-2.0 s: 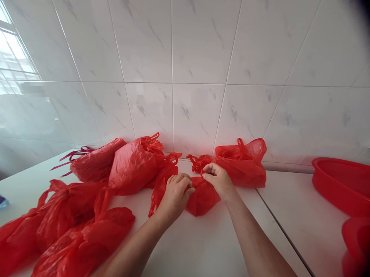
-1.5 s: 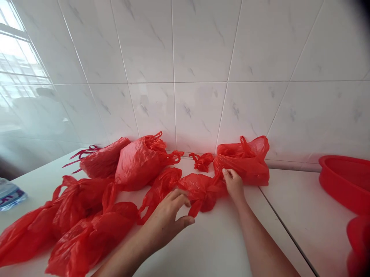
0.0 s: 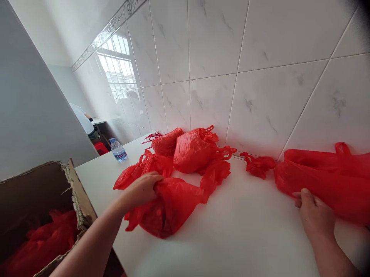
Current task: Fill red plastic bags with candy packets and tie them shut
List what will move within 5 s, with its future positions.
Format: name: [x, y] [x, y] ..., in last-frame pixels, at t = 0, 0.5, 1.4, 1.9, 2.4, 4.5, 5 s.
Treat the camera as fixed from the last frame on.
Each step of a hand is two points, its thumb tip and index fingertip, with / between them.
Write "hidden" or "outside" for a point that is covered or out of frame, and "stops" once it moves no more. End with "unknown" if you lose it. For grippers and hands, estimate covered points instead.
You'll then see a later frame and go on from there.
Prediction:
filled red plastic bag: [171, 205] [171, 187] [98, 228] [19, 272] hidden hidden hidden
thin red plastic bag: [214, 176] [214, 176] [214, 176] [214, 176] [214, 176] [253, 203] [263, 203]
left hand: [154, 193]/[167, 186] [158, 179]/[162, 175] unknown

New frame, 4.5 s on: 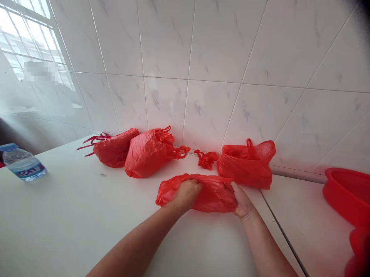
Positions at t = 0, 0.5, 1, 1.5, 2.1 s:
thin red plastic bag: [202, 194] [208, 192] [200, 204] [201, 197] [194, 196]
right hand: [227, 180]/[221, 183] [249, 168]/[250, 169] [213, 205]/[209, 196] [217, 190]/[213, 188] [211, 214]/[207, 188]

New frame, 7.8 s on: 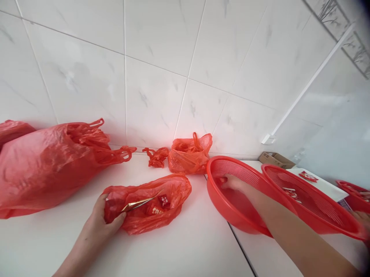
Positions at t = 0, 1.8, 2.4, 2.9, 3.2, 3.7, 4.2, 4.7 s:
thin red plastic bag: [149, 204] [152, 210] [147, 213] [156, 198] [158, 181] [156, 188] [167, 177] [159, 191]
left hand: [124, 208]/[113, 190] [120, 214]/[115, 191] [119, 217]/[116, 192] [105, 195]/[116, 176] [100, 160]/[111, 151] [107, 142]/[103, 126] [119, 131]/[122, 121] [137, 144]/[128, 150]
right hand: [237, 171]/[248, 179] [223, 155]/[222, 158] [176, 181]/[179, 172] unknown

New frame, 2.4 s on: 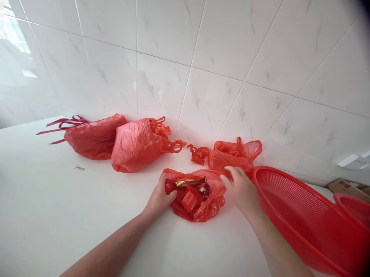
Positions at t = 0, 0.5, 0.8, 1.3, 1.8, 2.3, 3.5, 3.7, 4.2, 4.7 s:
thin red plastic bag: [195, 196] [202, 184] [208, 171] [205, 176] [213, 170] [207, 178] [210, 192] [209, 190] [205, 190] [202, 188]
left hand: [174, 191]/[172, 172] [170, 171]/[176, 160] [176, 145]/[182, 140] [186, 133]/[181, 121] [190, 126]/[192, 118] [203, 138]/[195, 141] [218, 177]/[220, 173] [209, 171]/[208, 174] [207, 171]/[206, 174] [191, 190]/[193, 196]

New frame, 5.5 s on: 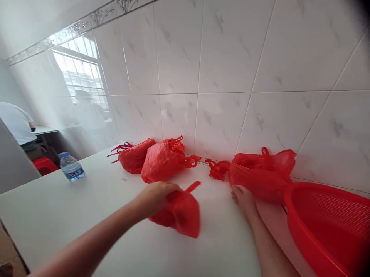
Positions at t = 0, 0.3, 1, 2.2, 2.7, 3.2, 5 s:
thin red plastic bag: [179, 212] [116, 192] [113, 197] stops
crumpled red plastic bag: [219, 169] [219, 169] [214, 189] [213, 188] [219, 190] [222, 187] [210, 198]
left hand: [168, 196]/[179, 194] [109, 184]/[117, 178] [207, 184]/[205, 177] [210, 195]/[208, 198] [207, 204]/[209, 205] [202, 181]/[195, 170] [196, 204]/[206, 192]
right hand: [233, 186]/[230, 187] [218, 185]/[215, 177] [217, 208]/[219, 202] [220, 196]/[213, 201] [236, 191]/[230, 191] unknown

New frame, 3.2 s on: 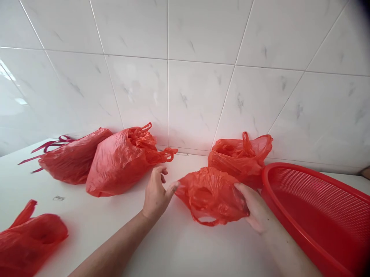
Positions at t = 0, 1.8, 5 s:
crumpled red plastic bag: [212, 196] [196, 210] [193, 211]
left hand: [181, 186]/[171, 171] [176, 217]/[188, 197] [169, 201]/[166, 189]

